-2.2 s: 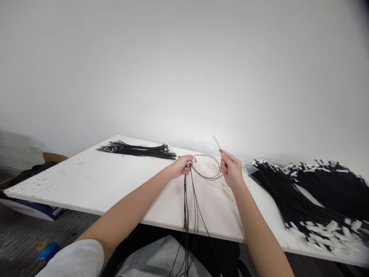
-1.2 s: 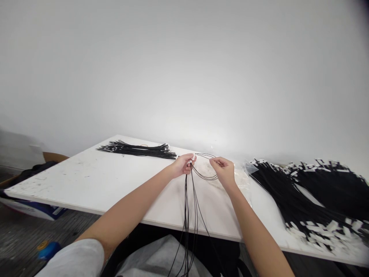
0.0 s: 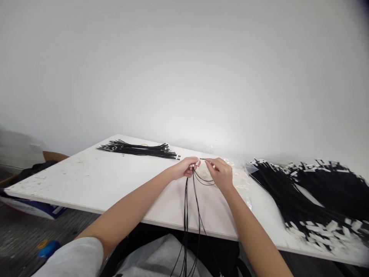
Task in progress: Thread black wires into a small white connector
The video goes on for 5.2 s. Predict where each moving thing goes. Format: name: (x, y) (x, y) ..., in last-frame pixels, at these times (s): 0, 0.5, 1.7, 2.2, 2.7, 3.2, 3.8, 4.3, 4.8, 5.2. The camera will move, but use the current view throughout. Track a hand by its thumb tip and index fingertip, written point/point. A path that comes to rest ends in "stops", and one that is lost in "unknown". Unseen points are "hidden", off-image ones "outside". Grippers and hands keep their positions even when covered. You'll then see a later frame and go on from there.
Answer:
right hand: (208, 163)/(206, 161) (209, 163)/(206, 163) (210, 162)/(208, 158) (199, 173)/(192, 173) (200, 171)/(197, 171) (230, 153)/(227, 155) (221, 157)/(221, 158) (212, 163)/(214, 167) stops

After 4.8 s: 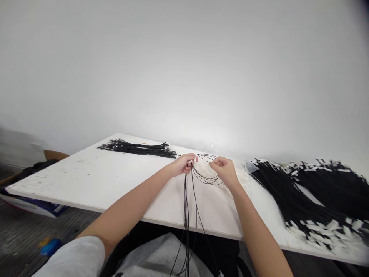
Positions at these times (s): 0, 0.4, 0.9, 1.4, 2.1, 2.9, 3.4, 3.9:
right hand: (210, 163)/(213, 167) (211, 161)/(213, 166) (211, 162)/(208, 162) (207, 164)/(204, 164) (210, 163)/(207, 160) (200, 168)/(199, 171) (213, 158)/(211, 158) (242, 148)/(237, 147)

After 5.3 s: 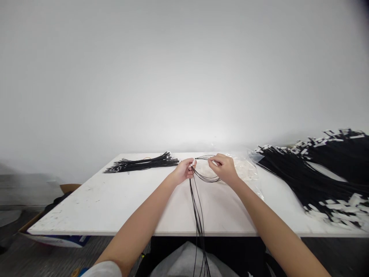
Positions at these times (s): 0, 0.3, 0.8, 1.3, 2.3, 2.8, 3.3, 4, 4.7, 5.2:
right hand: (212, 161)/(209, 164) (210, 162)/(206, 161) (207, 164)/(204, 164) (207, 163)/(204, 165) (198, 180)/(195, 180) (224, 150)/(222, 154) (230, 145)/(227, 145) (211, 166)/(212, 170) (209, 166)/(212, 171) (206, 164)/(206, 166)

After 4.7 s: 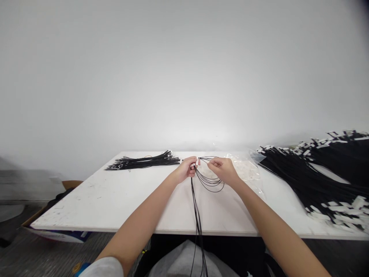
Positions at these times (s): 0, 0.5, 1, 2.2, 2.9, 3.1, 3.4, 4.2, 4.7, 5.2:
right hand: (211, 165)/(214, 170) (207, 163)/(208, 165) (207, 163)/(208, 165) (210, 161)/(208, 157) (203, 171)/(198, 173) (202, 171)/(197, 172) (203, 169)/(198, 171) (201, 170)/(199, 170) (200, 170)/(197, 168) (205, 168)/(203, 167)

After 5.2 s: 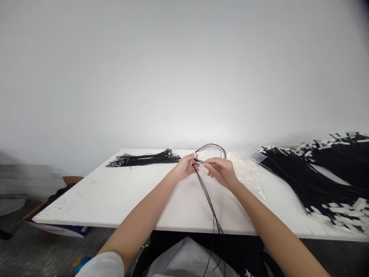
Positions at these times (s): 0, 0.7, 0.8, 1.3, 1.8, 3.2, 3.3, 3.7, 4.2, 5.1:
small white connector: (195, 155) (194, 155) (194, 155) (198, 156) (199, 157) (199, 158) stops
left hand: (196, 153)/(197, 158) (196, 154)/(196, 159) (196, 154)/(196, 159) (198, 156)/(198, 160) (199, 156)/(200, 161) (200, 157)/(202, 162) stops
right hand: (206, 166)/(204, 165) (248, 141)/(241, 141) (239, 143)/(235, 141) (211, 160)/(209, 161) (215, 162)/(213, 164) (213, 162)/(211, 166) (213, 163)/(211, 166) (209, 164)/(207, 164) (208, 165)/(207, 166) (208, 165)/(209, 169)

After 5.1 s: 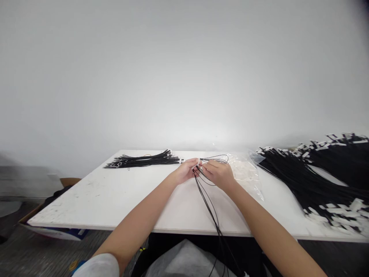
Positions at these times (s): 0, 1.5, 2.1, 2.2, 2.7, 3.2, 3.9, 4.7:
right hand: (206, 166)/(208, 170) (201, 174)/(198, 176) (201, 172)/(199, 176) (201, 172)/(198, 174) (202, 174)/(199, 173) (240, 146)/(236, 146) (212, 166)/(212, 172) (214, 166)/(216, 172)

